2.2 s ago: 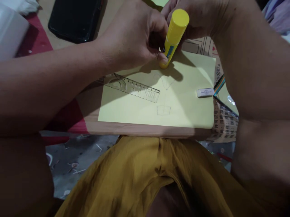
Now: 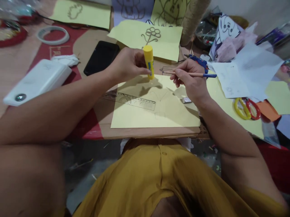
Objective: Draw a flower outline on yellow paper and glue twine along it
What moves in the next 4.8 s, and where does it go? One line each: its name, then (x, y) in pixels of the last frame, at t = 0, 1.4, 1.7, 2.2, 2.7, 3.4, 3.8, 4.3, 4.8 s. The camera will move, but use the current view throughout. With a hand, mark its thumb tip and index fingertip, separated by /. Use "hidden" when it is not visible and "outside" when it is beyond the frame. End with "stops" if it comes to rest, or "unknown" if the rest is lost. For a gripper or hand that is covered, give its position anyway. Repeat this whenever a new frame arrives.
yellow glue stick: (149, 62) (149, 71) stops
wooden pencil with blue end: (190, 74) (183, 83) (182, 85) stops
left hand: (157, 76)/(150, 67) (150, 82)/(150, 76) stops
right hand: (170, 65)/(176, 74) (167, 80)/(170, 85) (166, 82)/(169, 86) stops

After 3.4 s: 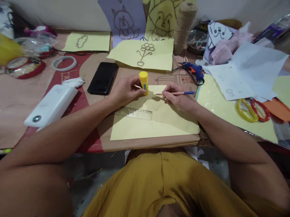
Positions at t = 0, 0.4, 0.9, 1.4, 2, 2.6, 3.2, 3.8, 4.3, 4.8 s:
wooden pencil with blue end: (176, 93) (176, 93) (176, 93) (176, 93) (176, 93) (176, 93) (176, 93) (175, 93) (184, 85) hidden
right hand: (161, 94)/(165, 97) (161, 93)/(165, 97) (161, 93)/(165, 96) (162, 93)/(165, 96) (161, 93)/(165, 96) (162, 94)/(165, 96) (161, 93)/(165, 96) (161, 93)/(163, 96) (167, 82)/(171, 85) unknown

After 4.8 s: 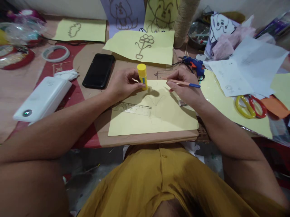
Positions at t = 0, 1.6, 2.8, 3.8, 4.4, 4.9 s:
yellow glue stick: (143, 77) (161, 75) hidden (160, 76) stops
wooden pencil with blue end: hidden (188, 74) (184, 76) (180, 78) (179, 78) (179, 80)
left hand: (147, 87)/(144, 82) (164, 87)/(161, 79) unknown

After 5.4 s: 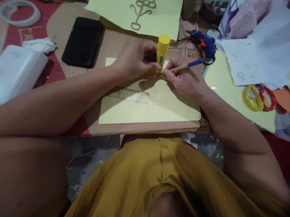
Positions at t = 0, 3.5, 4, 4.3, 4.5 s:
wooden pencil with blue end: (181, 67) hidden hidden (181, 45) (186, 45)
right hand: (160, 71)/(164, 75) (159, 53)/(157, 48) (164, 56)/(165, 55) (170, 57)/(171, 57) (171, 58)/(173, 59)

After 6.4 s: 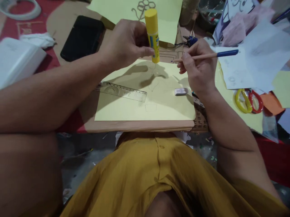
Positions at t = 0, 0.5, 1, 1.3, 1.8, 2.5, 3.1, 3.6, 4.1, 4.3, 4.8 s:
wooden pencil with blue end: (205, 56) (197, 57) (195, 58) (195, 58) (193, 59) (189, 61) (186, 58) (184, 59) (184, 62) (183, 63) (179, 68)
right hand: (183, 53)/(183, 60) (176, 56)/(179, 64) (171, 58)/(179, 65) (170, 58)/(178, 66) (171, 58)/(177, 66) (168, 58)/(173, 65) (167, 58)/(171, 64) (166, 61)/(172, 66) (164, 61)/(171, 68) (165, 64)/(169, 70) (161, 68)/(164, 73)

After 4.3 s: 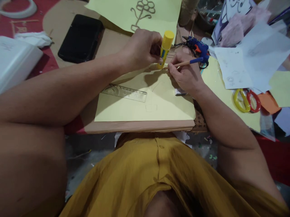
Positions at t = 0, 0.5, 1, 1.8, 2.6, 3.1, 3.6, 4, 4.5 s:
wooden pencil with blue end: (183, 63) (178, 68) (171, 70) (182, 27) (158, 21) (161, 21) (169, 23) (170, 22) (179, 25)
right hand: (165, 64)/(169, 70) (161, 68)/(164, 73) (160, 69)/(160, 72) (161, 47)/(165, 45) (157, 55)/(151, 48) (158, 53)/(154, 50) (157, 52)/(158, 48) (154, 53)/(162, 45) (157, 50)/(164, 47)

